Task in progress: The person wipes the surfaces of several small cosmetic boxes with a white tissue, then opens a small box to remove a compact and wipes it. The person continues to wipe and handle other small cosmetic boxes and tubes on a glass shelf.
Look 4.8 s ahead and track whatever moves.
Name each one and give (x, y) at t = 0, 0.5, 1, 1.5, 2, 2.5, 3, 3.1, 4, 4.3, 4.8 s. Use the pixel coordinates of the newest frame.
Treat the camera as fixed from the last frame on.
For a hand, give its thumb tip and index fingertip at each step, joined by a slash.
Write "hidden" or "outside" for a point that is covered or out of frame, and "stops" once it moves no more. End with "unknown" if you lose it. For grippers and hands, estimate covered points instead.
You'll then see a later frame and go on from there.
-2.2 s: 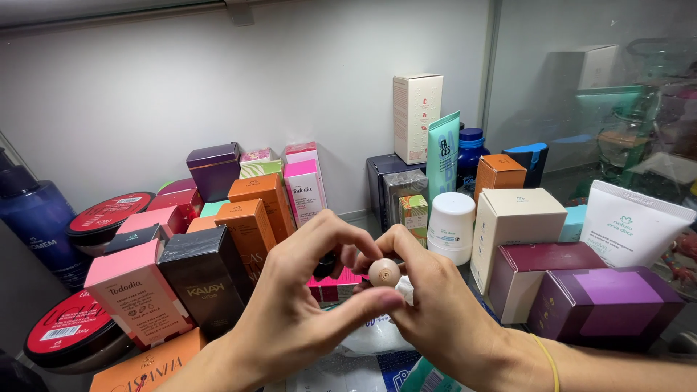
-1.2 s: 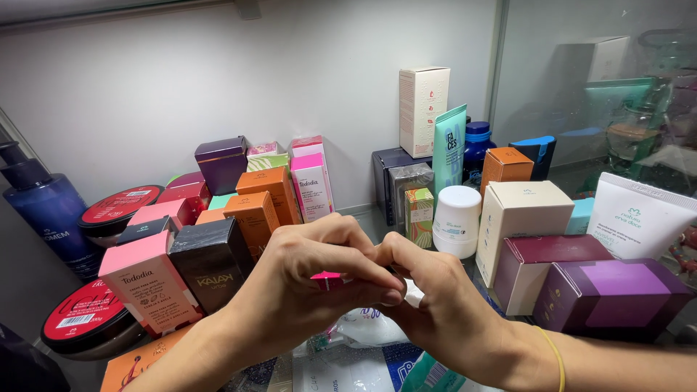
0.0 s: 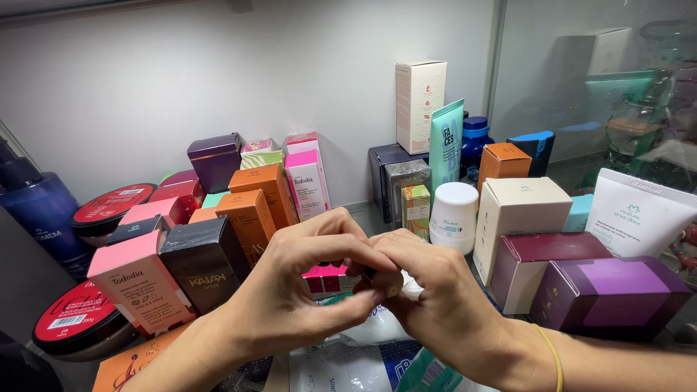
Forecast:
black cosmetic tube with beige nozzle: (388, 284) (387, 285) (388, 291) (382, 287) (376, 284) (378, 283) (376, 262) (377, 262) (376, 253) (370, 268) (384, 259)
small black tube cap: hidden hidden hidden hidden (319, 253) (320, 251) (321, 249) (321, 246) (323, 224) (336, 226) (347, 234)
left hand: (379, 287)/(395, 275) (383, 292)/(396, 285) (381, 294)/(394, 288) (389, 298)/(387, 294) (360, 243)/(361, 261) (387, 288)/(385, 274) (382, 274)/(385, 243) (382, 270)/(389, 246) (319, 205)/(326, 185) (337, 214)/(331, 186) (364, 249)/(344, 217)
right hand: (362, 288)/(357, 273) (376, 284)/(368, 282) (397, 287)/(361, 284) (381, 286)/(370, 293) (354, 284)/(354, 277) (367, 287)/(359, 282) (352, 285)/(342, 256) (350, 282)/(350, 268) (356, 272)/(346, 233) (342, 287)/(347, 277) (352, 267)/(345, 251)

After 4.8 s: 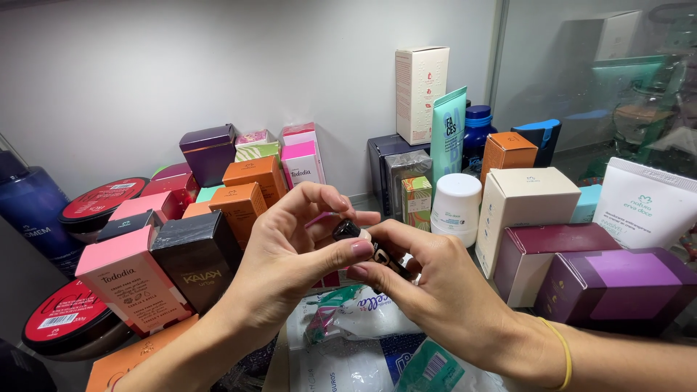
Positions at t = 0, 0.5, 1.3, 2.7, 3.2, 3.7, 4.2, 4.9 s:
small black tube cap: (346, 231) (354, 224) (356, 226) (360, 224) (367, 218) (354, 231) (357, 233) (348, 239)
left hand: (364, 247)/(343, 213) (358, 237)/(349, 209) (353, 235)/(339, 204) (361, 240)/(352, 214) (348, 219)/(345, 197) (368, 244)/(347, 181) (365, 244)/(343, 170) (369, 244)/(346, 194)
right hand: (352, 266)/(345, 248) (359, 255)/(355, 250) (359, 255)/(355, 252) (359, 255)/(358, 253) (366, 251)/(365, 242) (360, 262)/(355, 255) (358, 268)/(351, 254) (353, 271)/(377, 269)

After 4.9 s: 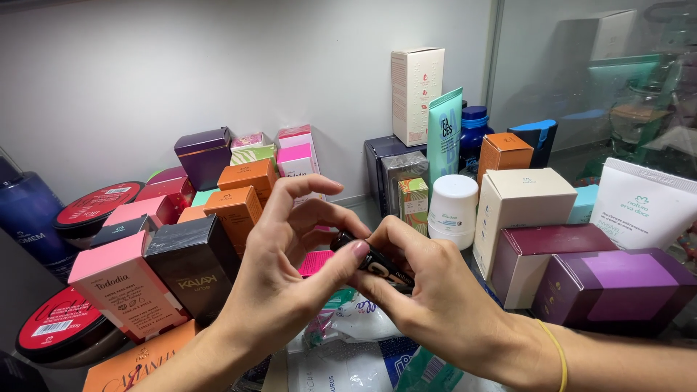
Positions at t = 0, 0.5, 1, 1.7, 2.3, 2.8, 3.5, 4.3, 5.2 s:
black cosmetic tube with beige nozzle: (382, 269) (384, 269) (383, 268) (381, 274) (383, 273) (382, 277) (399, 245) (387, 201) hidden
small black tube cap: (343, 243) (345, 242) (345, 242) (341, 249) (343, 248) (338, 255) (373, 213) (436, 201) hidden
small magenta Faces box: (317, 265) (317, 265) (317, 265) (317, 265) (317, 265) (317, 265) (317, 265) (340, 239) (339, 232)
left hand: (364, 248)/(341, 197) (358, 254)/(328, 211) (353, 258)/(323, 215) (353, 257)/(324, 215) (353, 255)/(326, 217) (359, 258)/(327, 218) (354, 233)/(348, 201) (364, 258)/(352, 208) (365, 249)/(344, 201)
right hand: (349, 275)/(373, 273) (353, 271)/(371, 268) (353, 268)/(371, 269) (347, 279)/(374, 274) (346, 280)/(375, 274) (343, 285)/(375, 278) (373, 245)/(365, 195) (398, 212)/(400, 190) (394, 216)/(385, 162)

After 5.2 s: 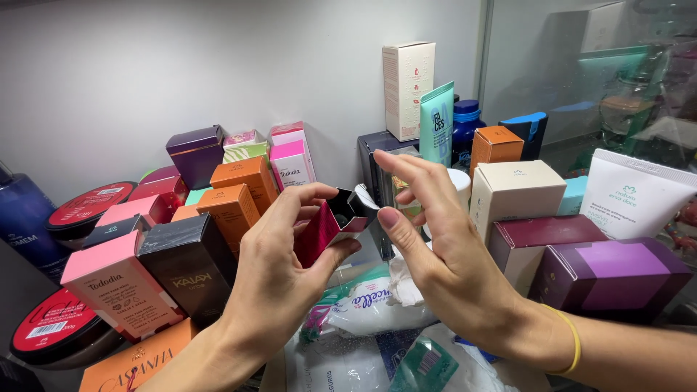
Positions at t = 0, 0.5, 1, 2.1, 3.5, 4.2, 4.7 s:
small magenta Faces box: (331, 228) (337, 247) (337, 239) (333, 232) (336, 282) (324, 258) (325, 263)
crumpled white tissue: (406, 279) (406, 279) hidden (332, 267) (359, 206) (354, 206) (356, 224)
left hand: (358, 245)/(336, 197) (370, 250)/(344, 218) (358, 241)/(336, 202) (324, 208)/(334, 215) (364, 244)/(360, 230) (370, 259)/(356, 189) (298, 197)/(327, 177)
right hand: (386, 211)/(376, 157) (351, 246)/(343, 208) (345, 268)/(343, 187) (356, 318)/(345, 312) (360, 272)/(370, 251) (374, 251)/(352, 231) (369, 272)/(343, 264)

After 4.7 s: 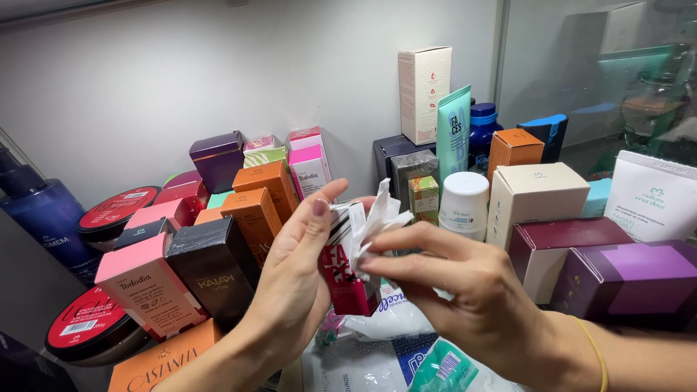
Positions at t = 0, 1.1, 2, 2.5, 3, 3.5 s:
small magenta Faces box: (345, 267) (328, 256) (351, 279) (351, 240) (383, 178) (375, 188)
crumpled white tissue: (377, 229) (388, 239) (401, 223) (344, 351) (352, 357) (351, 355)
left hand: (320, 202)/(347, 183) (302, 198)/(336, 201) (367, 231)/(372, 219) (366, 224)/(365, 209) (393, 165)/(382, 156) (333, 196)/(363, 174)
right hand: (391, 277)/(365, 268) (400, 286)/(378, 288) (425, 251)/(409, 283) (360, 371)/(381, 378) (367, 379)/(383, 385) (368, 374)/(387, 385)

